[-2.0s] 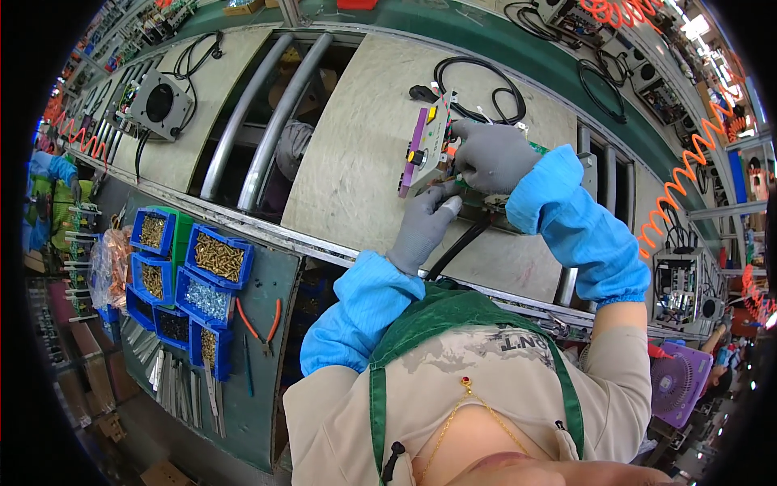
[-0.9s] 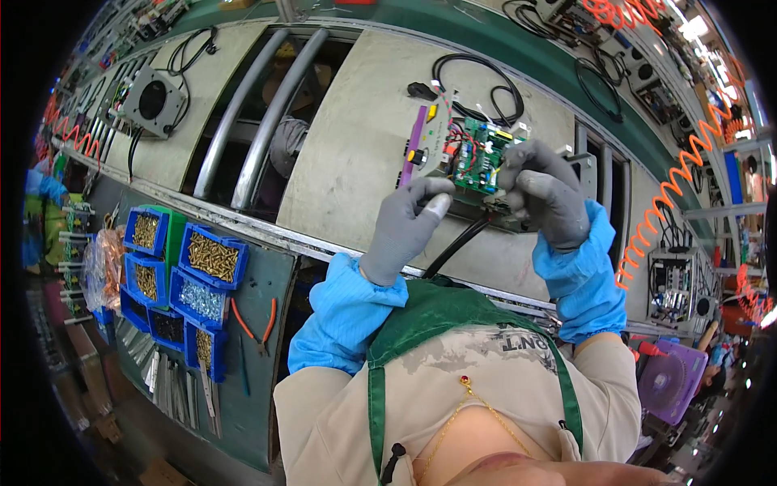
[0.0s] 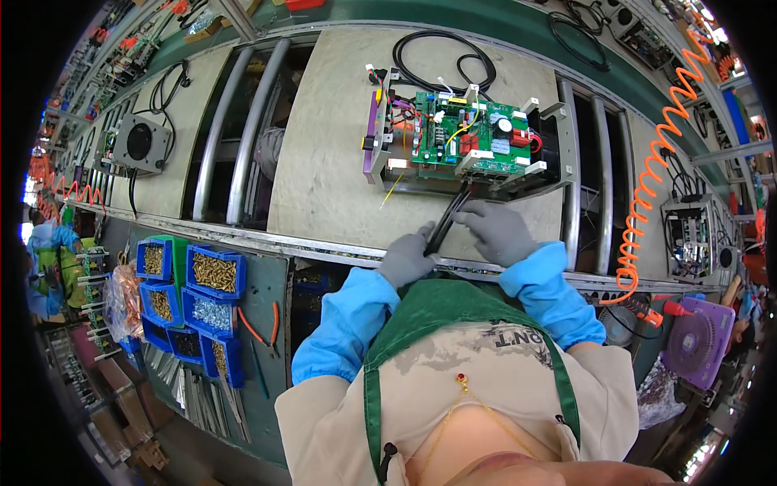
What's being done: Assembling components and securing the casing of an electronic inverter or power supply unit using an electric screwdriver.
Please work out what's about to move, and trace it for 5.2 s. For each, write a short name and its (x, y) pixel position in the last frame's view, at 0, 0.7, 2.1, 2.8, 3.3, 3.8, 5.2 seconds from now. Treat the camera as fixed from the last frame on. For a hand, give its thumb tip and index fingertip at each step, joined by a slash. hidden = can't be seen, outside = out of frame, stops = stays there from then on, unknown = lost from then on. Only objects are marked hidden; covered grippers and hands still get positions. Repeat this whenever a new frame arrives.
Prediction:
black-sleeved red cable with white connector: (446, 222) (476, 224) (481, 204) (472, 159) (475, 176) stops
left hand: (436, 260)/(427, 226) (483, 243)/(485, 215) (451, 146)/(450, 126) (446, 119)/(447, 93) (447, 180)/(454, 172) (458, 178)/(469, 176) (467, 177)/(474, 180)
right hand: (475, 231)/(458, 210) (460, 210)/(450, 191) (484, 206)/(470, 192) (462, 137)/(465, 134) (461, 140)/(474, 137) (469, 141)/(478, 135) (466, 135)/(471, 128)

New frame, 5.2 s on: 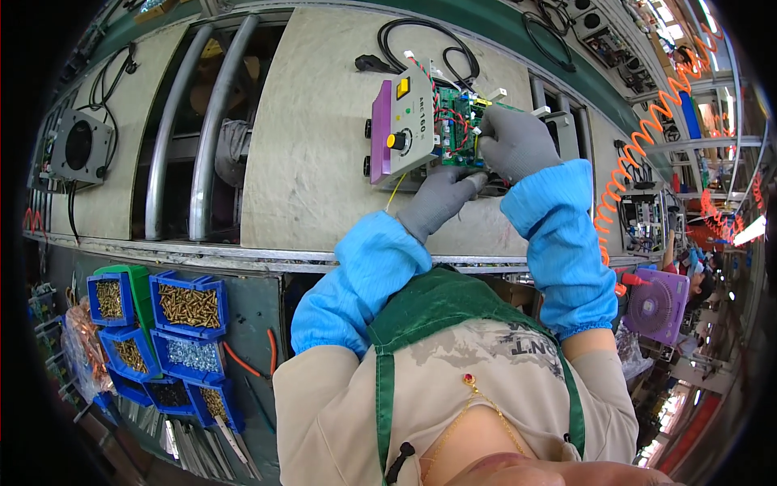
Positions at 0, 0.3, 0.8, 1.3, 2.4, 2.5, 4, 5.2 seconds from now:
black-sleeved red cable with white connector: (506, 181) (502, 171) (504, 178) (504, 177) (503, 181) (503, 180) (497, 167) (497, 167)
left hand: (482, 178)/(481, 180) (486, 178)/(484, 181) (486, 178)/(481, 184) (490, 176)/(483, 178) (486, 166)/(469, 153) (486, 167)/(469, 153) (469, 241)/(461, 225) (428, 166)/(408, 156)
right hand: (490, 138)/(493, 131) (496, 139)/(502, 132) (495, 143)/(499, 134) (491, 142)/(494, 132) (495, 152)/(498, 146) (495, 153)/(497, 147) (550, 240)/(531, 232) (457, 233)/(454, 225)

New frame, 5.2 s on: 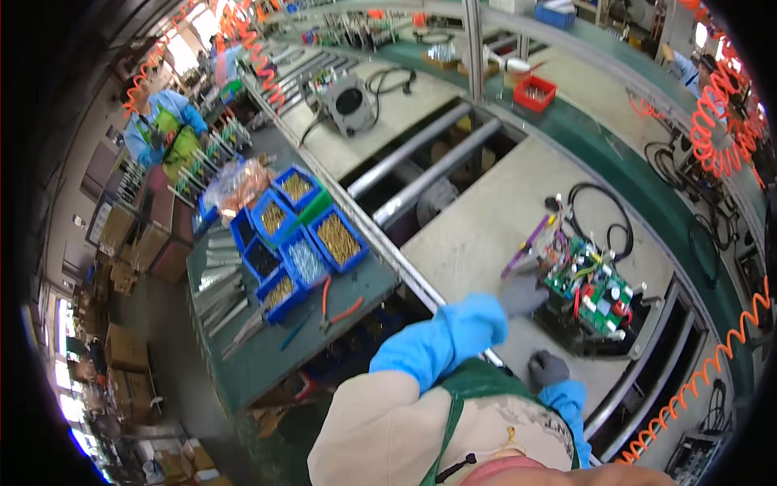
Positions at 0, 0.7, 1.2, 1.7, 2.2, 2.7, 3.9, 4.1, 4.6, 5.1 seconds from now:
silver power screwdriver: hidden hidden hidden hidden (561, 456) (552, 439) (468, 360) (457, 357) (480, 379) (491, 400)
small brass screw: hidden hidden hidden hidden hidden hidden hidden hidden (266, 272) (486, 315)
left hand: (546, 295)/(540, 282) (532, 323)/(534, 300) (429, 313)/(431, 303) (388, 299)/(393, 294) (415, 308)/(421, 304) (450, 335)/(454, 330) (299, 283)/(297, 275) (300, 286)/(297, 281) (277, 271)/(274, 270) (476, 310)/(482, 316)
right hand: (532, 365)/(535, 360) (536, 358)/(536, 354) (541, 379)/(549, 373) (541, 379)/(552, 371) (537, 380)/(547, 373) (558, 457)/(575, 456) (492, 374)/(483, 371) (479, 377)/(471, 372) (484, 403)/(490, 377) (475, 433)/(508, 384)

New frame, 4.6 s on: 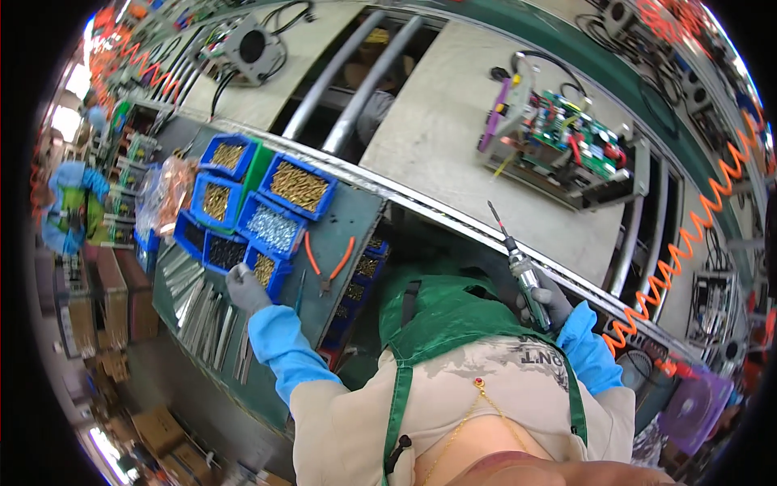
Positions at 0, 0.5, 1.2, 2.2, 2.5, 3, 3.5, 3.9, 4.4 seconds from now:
silver power screwdriver: (523, 272) (545, 288) (556, 298) (539, 274) (538, 273) (543, 274) (544, 278) (530, 265) (514, 251)
small brass screw: (236, 271) (494, 206) (507, 218) (524, 193) (517, 192) (523, 196) (530, 198) (515, 189) (505, 174)
left hand: (246, 263)/(243, 264) (483, 204)/(489, 209) (503, 211)/(509, 210) (491, 168)/(492, 164) (511, 182)/(511, 189) (475, 171)/(474, 164) (491, 174)/(488, 164) (498, 169)/(495, 162) (498, 167)/(494, 159)
right hand: (537, 295)/(521, 268) (540, 328)/(545, 268) (552, 336)/(546, 279) (525, 308)/(536, 262) (524, 310)/(536, 259) (530, 309)/(541, 262) (530, 312)/(543, 265) (515, 295)/(529, 253) (497, 278)/(514, 241)

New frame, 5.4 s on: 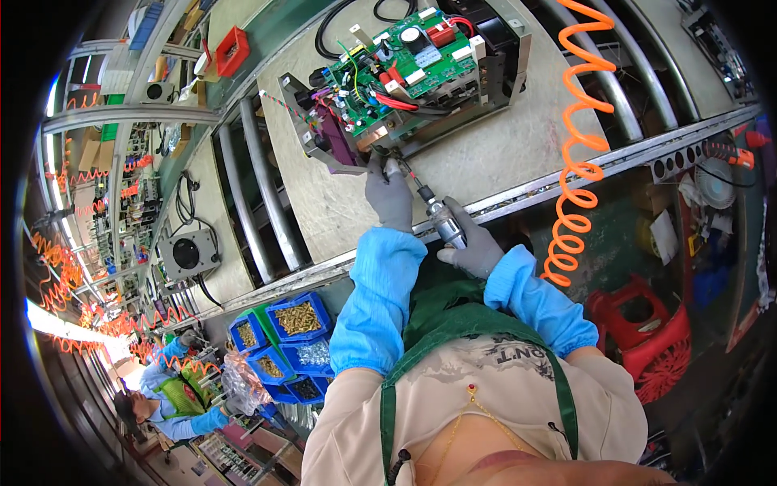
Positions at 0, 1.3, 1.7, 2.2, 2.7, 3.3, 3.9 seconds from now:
silver power screwdriver: (444, 224) (431, 232) (430, 233) (428, 233) (427, 232) (427, 230) (437, 227)
left hand: (390, 162)/(382, 151) (387, 153)/(380, 153) (388, 155)/(380, 152) (388, 156)/(380, 149) (387, 157)/(382, 147) (390, 152)/(383, 150) (406, 149)/(403, 148)
right hand: (443, 256)/(450, 201) (428, 261)/(438, 211) (423, 261)/(436, 212) (421, 259)/(435, 208) (419, 260)/(435, 210) (416, 255)/(433, 207) (427, 247)/(440, 202)

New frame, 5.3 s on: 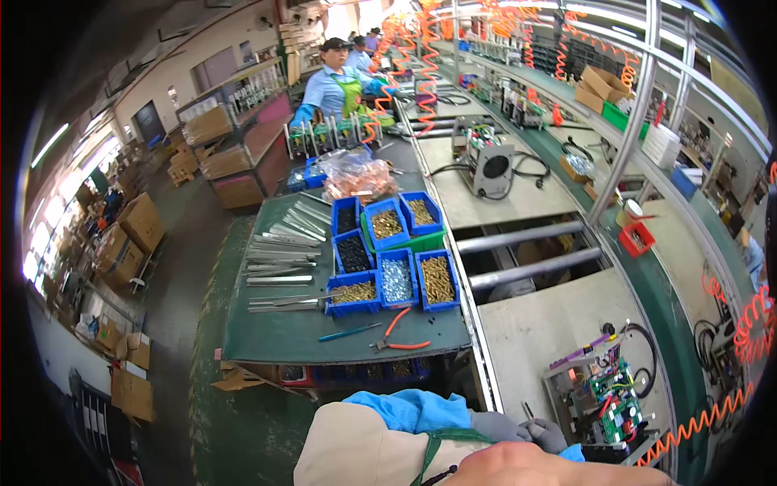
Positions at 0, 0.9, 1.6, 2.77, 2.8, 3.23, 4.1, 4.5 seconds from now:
silver power screwdriver: (534, 424) (506, 424) (507, 447) (546, 440) stops
left hand: (504, 447)/(522, 448) (502, 422)/(517, 421) (510, 438)/(524, 438) (477, 375)/(466, 377) (475, 365)/(468, 362) (406, 239)/(411, 210) (433, 303)/(437, 278) (355, 181)/(384, 165)
right hand: (529, 428)/(518, 429) (527, 403)/(516, 396) (533, 423)/(525, 416) (545, 461)/(562, 445) (546, 461)/(563, 446) (548, 461)/(567, 452) unknown

